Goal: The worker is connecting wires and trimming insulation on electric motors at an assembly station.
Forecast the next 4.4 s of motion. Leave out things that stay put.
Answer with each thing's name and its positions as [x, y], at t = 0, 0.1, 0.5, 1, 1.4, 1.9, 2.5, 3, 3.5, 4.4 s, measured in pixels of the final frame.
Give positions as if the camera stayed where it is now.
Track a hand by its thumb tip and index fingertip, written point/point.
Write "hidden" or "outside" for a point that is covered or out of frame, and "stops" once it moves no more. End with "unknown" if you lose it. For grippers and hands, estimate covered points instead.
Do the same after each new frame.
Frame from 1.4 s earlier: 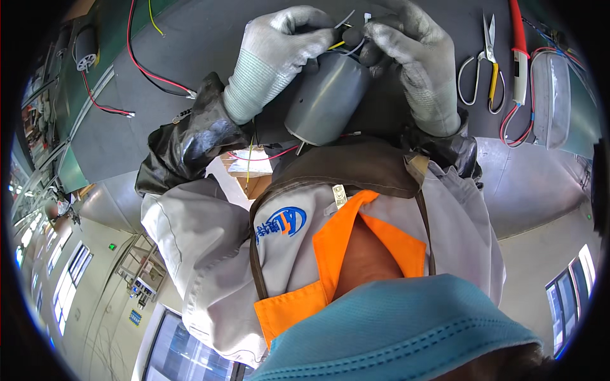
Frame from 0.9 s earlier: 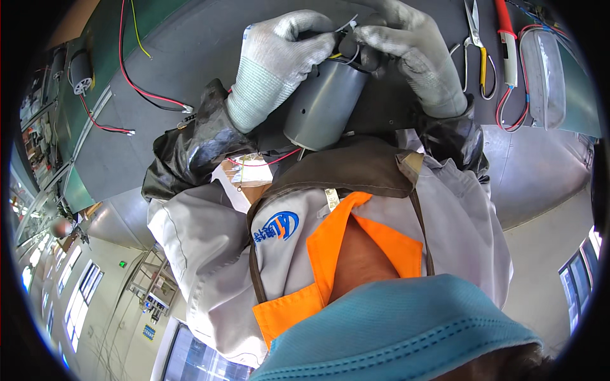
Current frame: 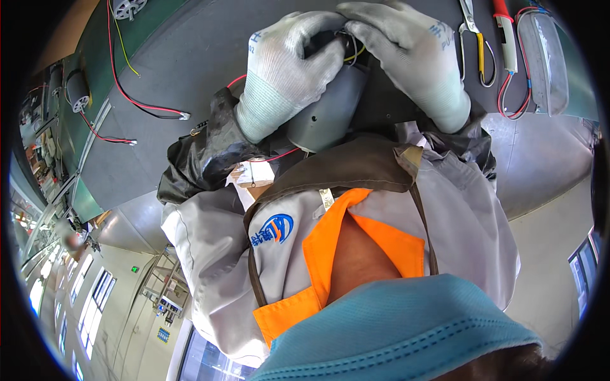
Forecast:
grey electric motor with wires: [330, 103] [331, 103] [338, 96] [332, 100] [338, 102] [339, 104] [341, 102] [304, 137] outside hidden
yellow-handled scissors: [472, 33] [472, 33] [472, 33] [472, 33] [472, 33] [468, 89] [425, 73] [452, 43] [450, 33] [450, 33]
white cable tie: [353, 40] [351, 31] [350, 16] [371, 63] [371, 39] [379, 35] [381, 26] hidden hidden hidden
left hand: [335, 39]/[336, 24] [331, 35]/[328, 21] [334, 48]/[331, 31] [325, 64]/[339, 51] [336, 71]/[348, 49] [387, 15]/[385, 23] outside [208, 174]/[227, 108] outside [303, 126]/[311, 122]
right hand: [358, 26]/[351, 9] [369, 26]/[366, 15] outside [391, 32]/[375, 46] outside [466, 121]/[476, 91] [420, 104]/[426, 56] [447, 58]/[451, 36] outside [379, 45]/[373, 45]

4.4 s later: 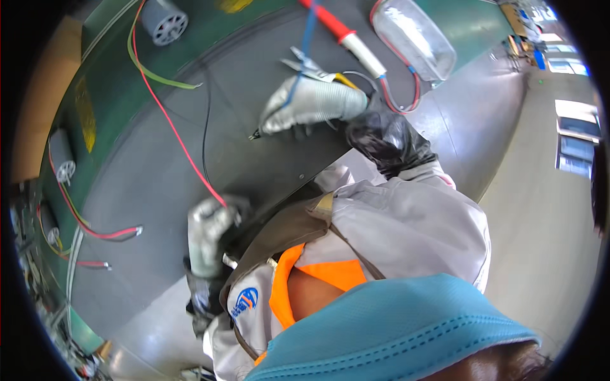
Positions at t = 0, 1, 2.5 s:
red and white test probe: [345, 36] [345, 36] [266, 44]
blue test lead with black clip: [291, 95] [347, 135] [340, 110]
left hand: [236, 212]/[244, 207] [204, 121]/[223, 105] [216, 132]/[234, 116]
right hand: [270, 124]/[268, 125] [253, 129]/[241, 83] [286, 44]/[273, 23]

